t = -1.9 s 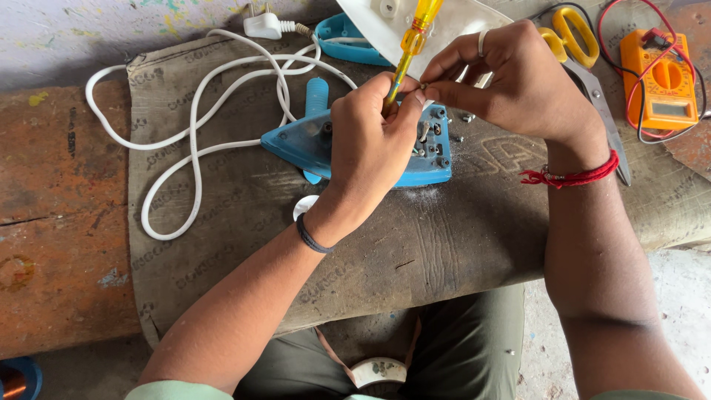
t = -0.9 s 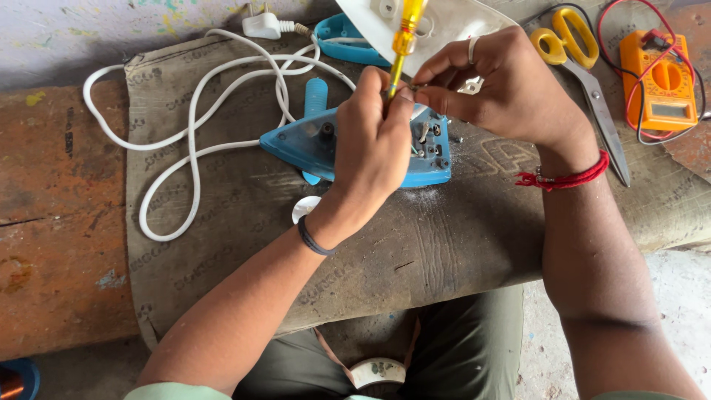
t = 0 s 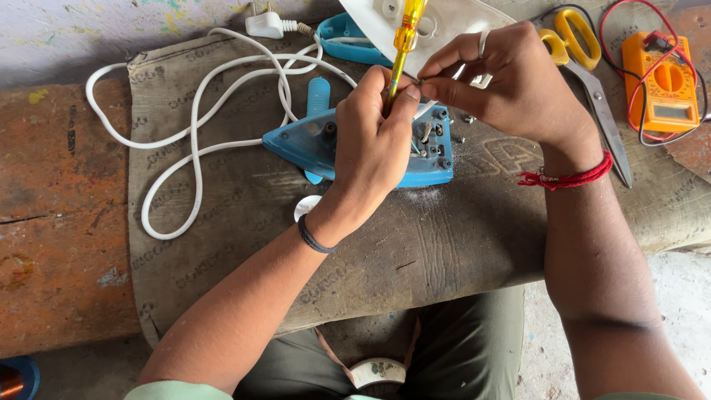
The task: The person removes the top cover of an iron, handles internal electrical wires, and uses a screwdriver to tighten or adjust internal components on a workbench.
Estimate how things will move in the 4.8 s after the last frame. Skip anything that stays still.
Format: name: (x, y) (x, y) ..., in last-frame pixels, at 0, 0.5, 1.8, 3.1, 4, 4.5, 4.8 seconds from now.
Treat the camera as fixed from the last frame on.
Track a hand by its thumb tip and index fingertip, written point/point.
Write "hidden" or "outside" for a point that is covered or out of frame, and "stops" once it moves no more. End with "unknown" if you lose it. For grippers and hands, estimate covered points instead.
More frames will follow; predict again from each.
yellow tester screwdriver: (405, 40) (406, 40) (407, 42) (408, 41) (413, 43) (420, 46) (420, 47)

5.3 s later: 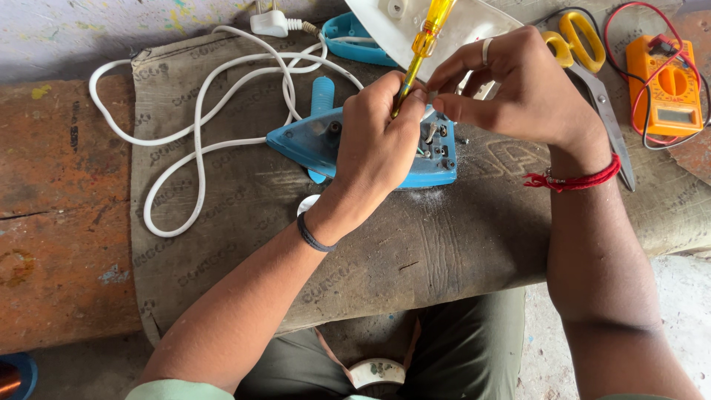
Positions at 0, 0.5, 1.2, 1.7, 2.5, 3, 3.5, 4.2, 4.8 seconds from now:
yellow tester screwdriver: (423, 43) (414, 40) (406, 31) (358, 14) (477, 46) (507, 61) (512, 61) (510, 58) (503, 62)
thin black wire: (421, 81) hidden hidden (396, 117) hidden hidden hidden hidden hidden
left hand: (420, 88)/(424, 102) (414, 83)/(417, 98) (413, 81)/(413, 94) (360, 39)/(392, 60) (446, 87)/(461, 85) (466, 122)/(475, 110) stops
right hand: (442, 108)/(434, 82) (450, 124)/(449, 110) (444, 132)/(440, 119) (477, 108)/(488, 103) (483, 52)/(488, 22) (493, 50)/(499, 59) (508, 55)/(497, 64) (505, 60)/(493, 61) (570, 41)/(532, 27)

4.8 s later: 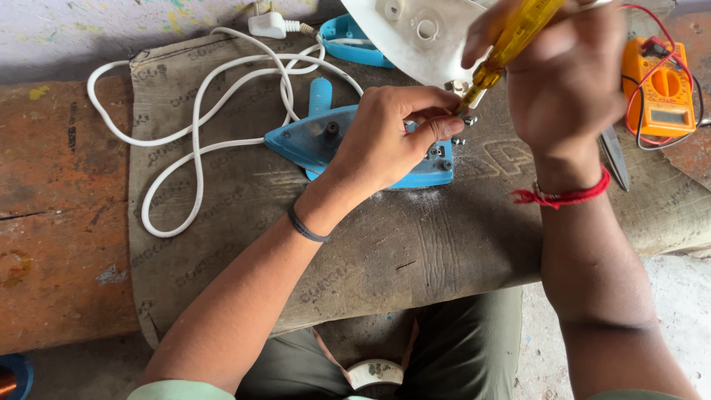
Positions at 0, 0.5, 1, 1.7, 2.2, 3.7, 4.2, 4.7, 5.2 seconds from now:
yellow tester screwdriver: (495, 63) (509, 53) (510, 54) (509, 57) (505, 37) (491, 62) (508, 66) (519, 57) (516, 57)
left hand: (461, 125)/(465, 111) (450, 128)/(465, 110) (452, 127)/(469, 114) (442, 124)/(464, 112) (450, 133)/(458, 135) (462, 129)/(464, 114) (458, 129)/(471, 117) (464, 130)/(467, 118) (463, 128)/(476, 113)
right hand: (558, 42)/(523, 29) (590, 7)/(528, 58) (589, 3)/(521, 49) (601, 22)/(520, 57) (603, 7)/(523, 74) (552, 13)/(509, 14) (530, 38)/(484, 46) (529, 68)/(502, 61) outside/(551, 28)

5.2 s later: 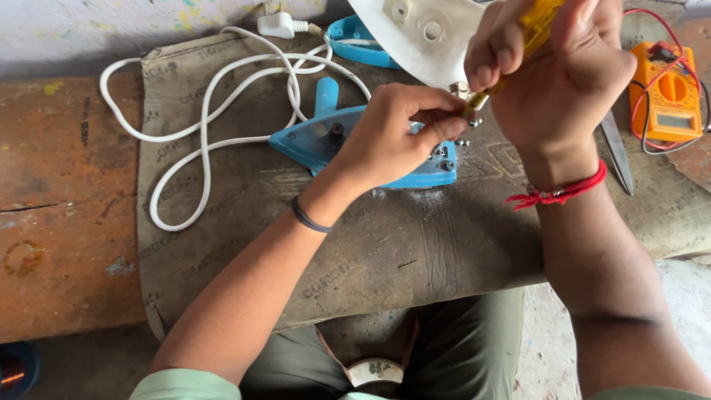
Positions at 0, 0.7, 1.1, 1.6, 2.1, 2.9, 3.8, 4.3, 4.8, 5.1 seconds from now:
yellow tester screwdriver: (512, 58) (503, 61) (509, 61) (503, 64) (502, 63) (532, 50) (535, 60) (542, 59) (518, 65) (534, 66)
left hand: (462, 128)/(475, 113) (469, 131)/(466, 114) (474, 137)/(458, 121) (465, 128)/(470, 117) (473, 133)/(466, 117) (461, 126)/(473, 115) (467, 125)/(484, 118) (465, 132)/(482, 126) (468, 129)/(482, 125) (473, 137)/(485, 131)
right hand: (603, 1)/(545, 28) (567, 6)/(505, 32) (584, 2)/(522, 45) (594, 14)/(493, 58) (552, 22)/(498, 43) outside/(558, 56) (645, 16)/(570, 36) outside/(573, 68) outside/(591, 53) outside/(597, 88)

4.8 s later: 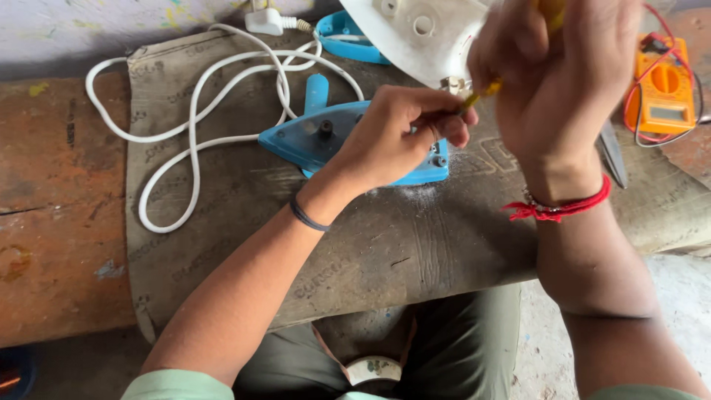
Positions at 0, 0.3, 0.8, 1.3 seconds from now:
yellow tester screwdriver: (513, 64) (529, 65) (557, 69) (529, 80)
right hand: outside/(587, 53) outside/(593, 88) outside/(582, 71) outside/(578, 53)

